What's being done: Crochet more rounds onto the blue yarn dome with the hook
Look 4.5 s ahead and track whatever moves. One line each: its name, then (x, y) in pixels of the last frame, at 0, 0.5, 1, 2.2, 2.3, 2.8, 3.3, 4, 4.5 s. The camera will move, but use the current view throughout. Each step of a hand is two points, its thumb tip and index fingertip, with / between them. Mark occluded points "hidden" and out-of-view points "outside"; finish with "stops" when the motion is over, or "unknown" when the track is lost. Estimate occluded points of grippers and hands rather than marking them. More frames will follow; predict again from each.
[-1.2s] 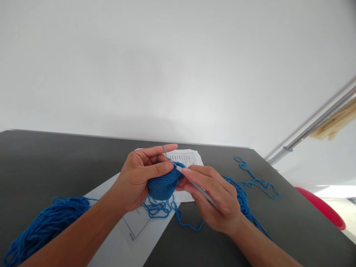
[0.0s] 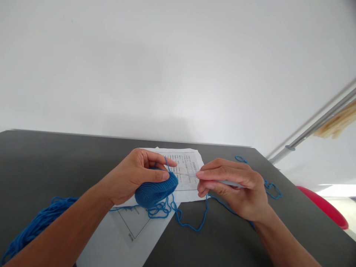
blue crocheted yarn dome: (155, 191) (153, 193) (156, 195) (170, 192) (172, 191) (172, 193) (169, 193) (165, 194) (164, 194)
crochet hook with pale gray handle: (209, 179) (208, 182) (213, 177) (197, 170) (198, 169) (200, 168) (203, 168) (208, 168) (208, 167)
left hand: (175, 176)/(177, 165) (173, 180)/(169, 181) (175, 186)/(173, 183) (186, 176)/(179, 174) (188, 177)/(180, 175) (191, 178)/(183, 176) (188, 178)/(187, 165) (183, 178)/(183, 164) (183, 177)/(183, 165)
right hand: (206, 185)/(197, 176) (205, 190)/(195, 181) (213, 176)/(204, 174) (204, 164)/(195, 164) (204, 165)/(196, 164) (207, 164)/(199, 162) (209, 164)/(202, 163) (214, 163)/(206, 163) (214, 163)/(207, 163)

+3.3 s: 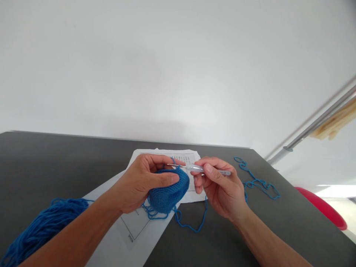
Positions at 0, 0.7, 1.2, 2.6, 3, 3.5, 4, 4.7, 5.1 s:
blue crocheted yarn dome: (167, 194) (164, 194) (163, 194) (162, 199) (161, 198) (162, 195) (162, 193) (164, 182) (165, 183)
crochet hook with pale gray handle: (199, 169) (205, 169) (204, 169) (214, 176) (213, 177) (211, 175) (212, 175) (203, 176) (214, 174)
left hand: (186, 179)/(185, 166) (180, 179)/(181, 166) (180, 178)/(181, 166) (181, 181)/(181, 175) (180, 181)/(181, 174) (180, 180)/(181, 173) (179, 178)/(179, 172) (179, 167)/(176, 159) (179, 170)/(177, 154)
right hand: (205, 166)/(199, 164) (210, 165)/(203, 165) (210, 165)/(203, 165) (210, 182)/(202, 177) (211, 185)/(202, 180) (210, 177)/(204, 173) (207, 180)/(201, 176) (199, 179)/(191, 171) (207, 170)/(202, 168)

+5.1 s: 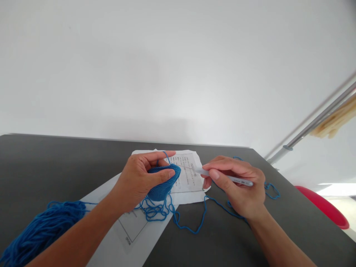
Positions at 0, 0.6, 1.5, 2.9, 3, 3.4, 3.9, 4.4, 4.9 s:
blue crocheted yarn dome: (164, 185) (164, 187) (163, 188) (166, 189) (167, 190) (166, 190) (166, 191) (164, 175) (162, 174)
crochet hook with pale gray handle: (216, 175) (216, 177) (216, 176) (204, 173) (203, 173) (207, 174) (216, 178) (214, 180) (196, 180)
left hand: (178, 171)/(176, 154) (179, 171)/(175, 148) (178, 172)/(175, 149) (183, 173)/(178, 149) (183, 173)/(177, 148) (183, 176)/(171, 143) (184, 175)/(172, 144) (179, 170)/(170, 140) (175, 165)/(170, 141)
right hand: (208, 170)/(203, 169) (207, 172)/(204, 172) (210, 171)/(206, 170) (203, 174)/(198, 167) (203, 174)/(197, 166) (207, 175)/(199, 169) (211, 177)/(205, 174) (206, 178)/(200, 174) (190, 181)/(183, 173)

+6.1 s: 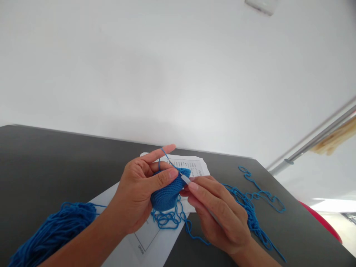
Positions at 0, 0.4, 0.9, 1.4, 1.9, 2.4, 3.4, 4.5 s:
blue crocheted yarn dome: (168, 191) (164, 187) (163, 187) (168, 183) (167, 182) (168, 196) (161, 201) (157, 205)
crochet hook with pale gray handle: (194, 188) (196, 182) (207, 188) (200, 177) (190, 190) (198, 196) (213, 186) (218, 193)
left hand: (183, 167)/(173, 146) (181, 168)/(169, 145) (178, 174)/(176, 150) (178, 170)/(176, 148) (177, 167)/(171, 149) (183, 172)/(179, 149) (181, 181)/(180, 163) (179, 192)/(183, 181)
right hand: (193, 199)/(188, 186) (200, 195)/(191, 182) (207, 195)/(197, 185) (202, 171)/(197, 172) (187, 194)/(180, 176) (191, 203)/(188, 183) (208, 191)/(201, 183) (213, 199)/(205, 192)

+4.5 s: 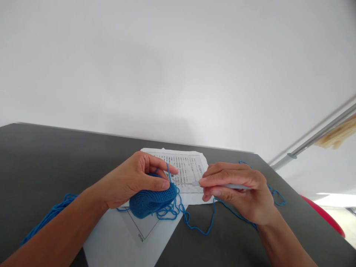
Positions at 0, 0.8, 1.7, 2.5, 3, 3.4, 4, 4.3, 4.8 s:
blue crocheted yarn dome: (152, 198) (164, 194) (171, 192) (167, 188) (165, 174) (169, 176) (176, 182) (174, 184) (169, 190)
crochet hook with pale gray handle: (214, 185) (195, 175) (204, 172) (213, 178) (211, 180) (198, 182) (204, 181) (201, 179) (191, 188)
left hand: (175, 185)/(180, 174) (184, 177)/(182, 164) (189, 178)/(185, 161) (181, 172)/(178, 153) (174, 167)/(173, 149) (178, 169)/(179, 153) (182, 171)/(179, 151) (182, 169)/(177, 149) (184, 167)/(174, 143)
right hand: (210, 191)/(200, 185) (203, 167)/(193, 168) (206, 171)/(199, 166) (209, 177)/(203, 172) (202, 180)/(195, 174) (192, 183)/(184, 176) (201, 181)/(192, 170) (198, 180)/(190, 170) (187, 193)/(186, 174)

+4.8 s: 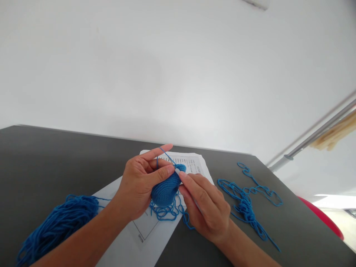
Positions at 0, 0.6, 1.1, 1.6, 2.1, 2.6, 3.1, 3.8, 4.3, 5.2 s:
blue crocheted yarn dome: (166, 188) (164, 187) (161, 184) (158, 181) (161, 183) (165, 177) (165, 189) (158, 190) (155, 193) (150, 197)
crochet hook with pale gray handle: (186, 185) (182, 183) (185, 178) (188, 182) (201, 171) (187, 177) (185, 189) (195, 179) (201, 178) (205, 185)
left hand: (179, 167)/(171, 145) (177, 165)/(169, 141) (174, 166)/(168, 139) (171, 163)/(169, 144) (173, 168)/(174, 148) (171, 163)/(171, 151) (178, 165)/(174, 146) (175, 171)/(174, 151) (175, 173)/(175, 157) (173, 183)/(177, 174)
right hand: (182, 190)/(180, 172) (180, 195)/(178, 177) (189, 190)/(180, 179) (196, 191)/(182, 182) (204, 168)/(196, 168) (186, 174)/(180, 167) (183, 198)/(179, 179) (191, 184)/(185, 172) (199, 183)/(192, 174) (201, 191)/(191, 182)

